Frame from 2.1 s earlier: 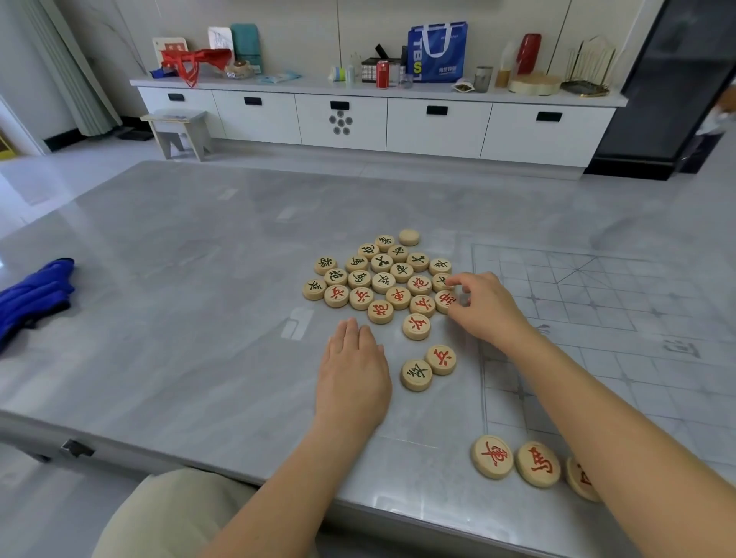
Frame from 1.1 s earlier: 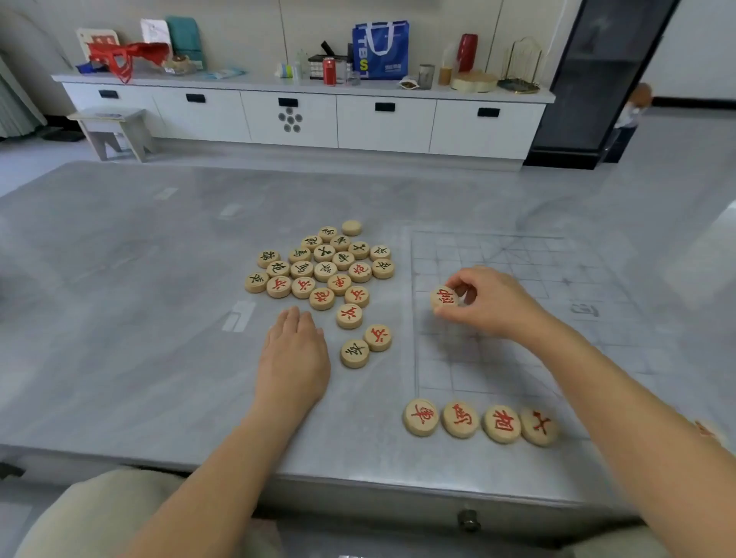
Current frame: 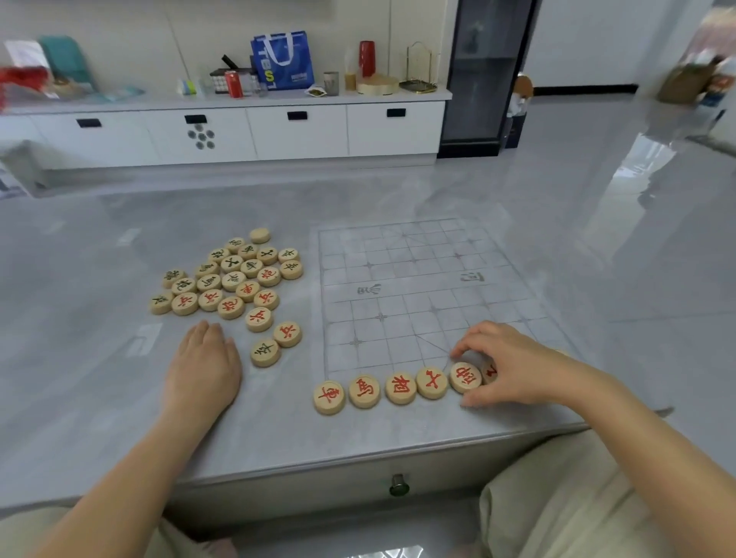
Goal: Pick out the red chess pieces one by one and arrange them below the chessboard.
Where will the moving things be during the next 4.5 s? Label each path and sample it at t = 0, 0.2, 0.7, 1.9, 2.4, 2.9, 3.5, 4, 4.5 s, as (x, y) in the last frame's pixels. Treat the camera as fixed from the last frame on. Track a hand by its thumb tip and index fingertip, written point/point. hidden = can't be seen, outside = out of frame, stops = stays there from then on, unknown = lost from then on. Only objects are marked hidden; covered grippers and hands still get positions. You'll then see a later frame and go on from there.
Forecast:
red chariot chess piece (車): (248, 290) (248, 290) (248, 290) (248, 290) (248, 290) (248, 290) (246, 287) (244, 284) (489, 292)
left hand: (224, 342)/(212, 340) (226, 340)/(216, 336) (230, 333)/(220, 329) (236, 333)/(221, 323) (235, 339)/(219, 338) (237, 338)/(221, 330) (238, 337)/(221, 326) (238, 336)/(220, 321) (234, 339)/(217, 331)
right hand: (457, 403)/(446, 356) (437, 370)/(430, 322) (346, 338)/(346, 310) (307, 313)/(301, 300) (285, 336)/(282, 313) (303, 319)/(305, 294) (238, 297)/(249, 287) (249, 293)/(259, 287) (484, 306)/(487, 287)

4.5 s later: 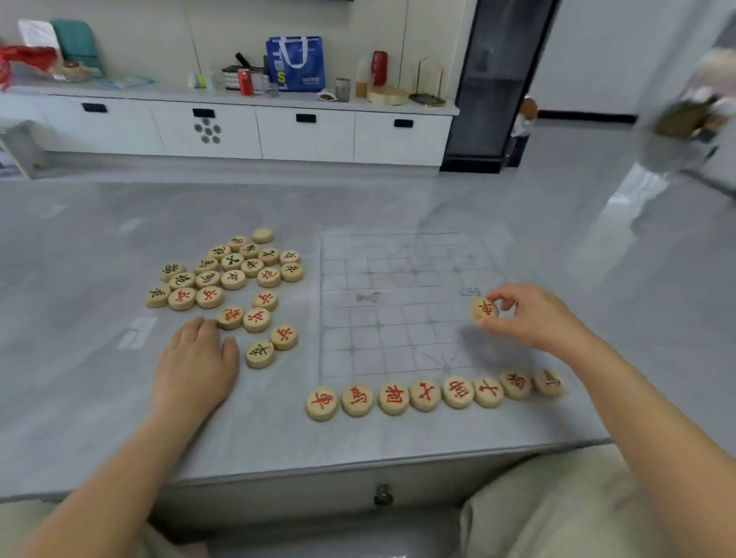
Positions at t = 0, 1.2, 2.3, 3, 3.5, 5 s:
red cannon chess piece (炮): (230, 316) (230, 316) (230, 316) (239, 316) (244, 315) (348, 345)
left hand: (227, 338)/(210, 329) (225, 336)/(209, 323) (243, 325)/(226, 308) (250, 312)/(229, 295) (243, 322)/(232, 296) (268, 311)/(261, 293)
right hand: (478, 322)/(482, 303) (444, 334)/(443, 291) (421, 319)/(416, 284) (417, 318)/(412, 287) (418, 318)/(412, 289) (424, 313)/(421, 286)

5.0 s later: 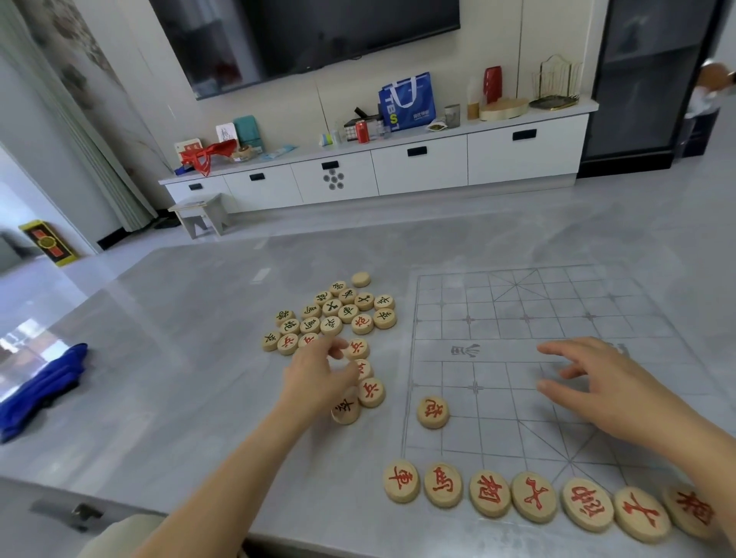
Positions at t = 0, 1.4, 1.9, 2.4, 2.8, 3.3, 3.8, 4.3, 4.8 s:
red soldier chess piece (兵): (370, 391) (370, 391) (370, 391) (370, 391) (370, 391) (370, 391) (370, 391) (408, 380) (530, 373)
red soldier chess piece (兵): (362, 369) (377, 373) (474, 383) stops
red soldier chess piece (兵): (358, 349) (358, 349) (358, 349) (354, 347) (358, 348) (535, 387) (542, 384) stops
left hand: (355, 363)/(350, 344) (391, 380)/(376, 365) (477, 387)/(470, 359) (363, 343)/(349, 327) (369, 349)/(357, 348) (549, 392)/(537, 362) (536, 384)/(517, 340) (401, 382)/(390, 358) (543, 381)/(530, 349)
right hand: (534, 380)/(531, 342) (533, 385)/(531, 346) (535, 383)/(534, 342) (536, 387)/(535, 346) (548, 382)/(546, 341) (620, 361)/(624, 325) (617, 361)/(621, 324) (595, 370)/(599, 334) (677, 340)/(681, 315)

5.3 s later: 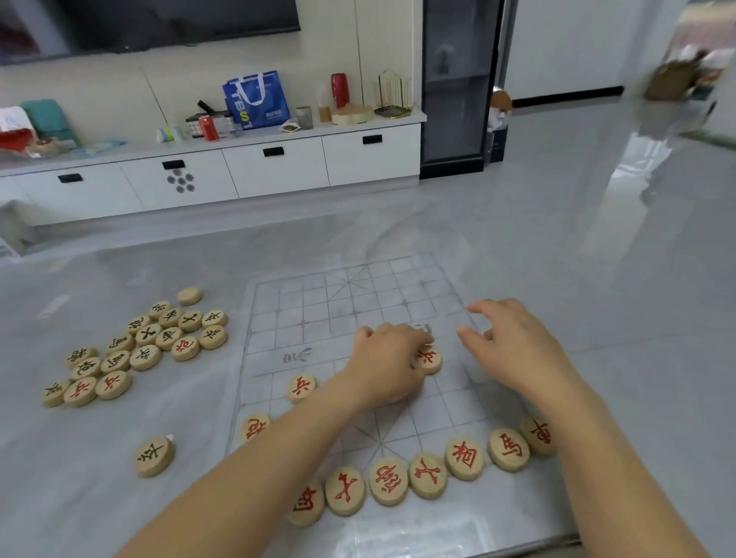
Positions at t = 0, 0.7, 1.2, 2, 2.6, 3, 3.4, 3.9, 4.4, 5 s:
red soldier chess piece (兵): (113, 384) (113, 383) (146, 374) (350, 379) (482, 337) (486, 345) stops
red soldier chess piece (兵): (81, 391) (81, 391) (81, 391) (81, 391) (85, 390) (88, 389) (89, 390) (86, 389) (120, 365) (287, 353)
left hand: (423, 359)/(432, 331) (120, 382)/(111, 373) (158, 375)/(140, 367) (361, 389)/(366, 309) (153, 368)/(133, 350) (114, 399)/(98, 380) (103, 414)/(86, 392) (106, 403)/(84, 387) (136, 363)/(115, 369) (299, 358)/(291, 339)
right hand: (461, 321)/(469, 298) (429, 347)/(450, 335) (426, 338)/(442, 318) (345, 369)/(338, 369) (486, 328)/(480, 337) (492, 332)/(487, 340) (474, 355)/(486, 332) (497, 352)/(511, 336) (454, 329)/(484, 318) (484, 329)/(502, 315)

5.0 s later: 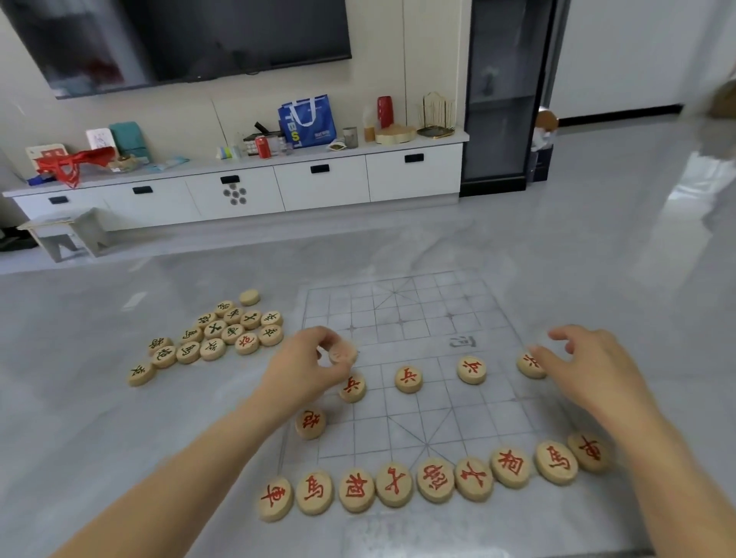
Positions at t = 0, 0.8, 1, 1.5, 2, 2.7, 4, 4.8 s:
red soldier chess piece (兵): (342, 352) (273, 376) (277, 386) (322, 371) (410, 370) (288, 371) (293, 395) (293, 395)
red cannon chess piece (炮): (246, 343) (246, 343) (246, 343) (246, 343) (246, 343) (246, 343) (244, 343) (360, 338)
left hand: (351, 359)/(344, 341) (282, 382)/(274, 366) (285, 394)/(281, 373) (326, 384)/(328, 362) (413, 379)/(412, 355) (296, 378)/(288, 360) (239, 352)/(234, 338) (368, 346)/(355, 313)
right hand: (530, 344)/(549, 331) (537, 344)/(549, 336) (533, 345)/(547, 337) (574, 331)/(574, 334) (575, 334)/(564, 339) (557, 336)/(553, 351) (562, 335)/(551, 344) (480, 358)/(478, 341)

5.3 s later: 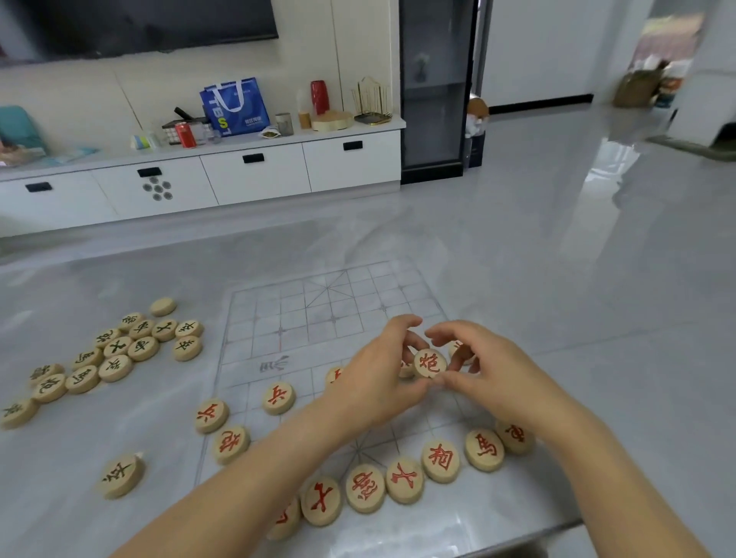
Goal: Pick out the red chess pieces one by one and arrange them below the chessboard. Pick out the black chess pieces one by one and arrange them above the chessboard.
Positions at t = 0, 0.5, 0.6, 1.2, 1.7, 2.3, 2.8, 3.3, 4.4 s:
red cannon chess piece (炮): (430, 364) (451, 371) (470, 369) (448, 382) stops
black soldier chess piece (卒): (121, 475) (121, 475) (121, 475) (121, 475) (121, 475) (121, 475) (121, 475) (121, 475) (153, 403)
left hand: (439, 376)/(425, 313) (439, 377)/(429, 309) (416, 373)/(408, 314) (182, 362)/(180, 334) (123, 402)/(134, 386) (120, 420)/(137, 405) (134, 418)/(138, 401) (138, 411)/(142, 399) (130, 407)/(142, 395)
right hand: (432, 373)/(419, 331) (442, 384)/(432, 349) (456, 381)/(455, 347) (438, 397)/(441, 346) (419, 364)/(429, 345) (282, 366)/(278, 350) (245, 385)/(251, 353) (203, 391)/(212, 366) (142, 406)/(165, 381)

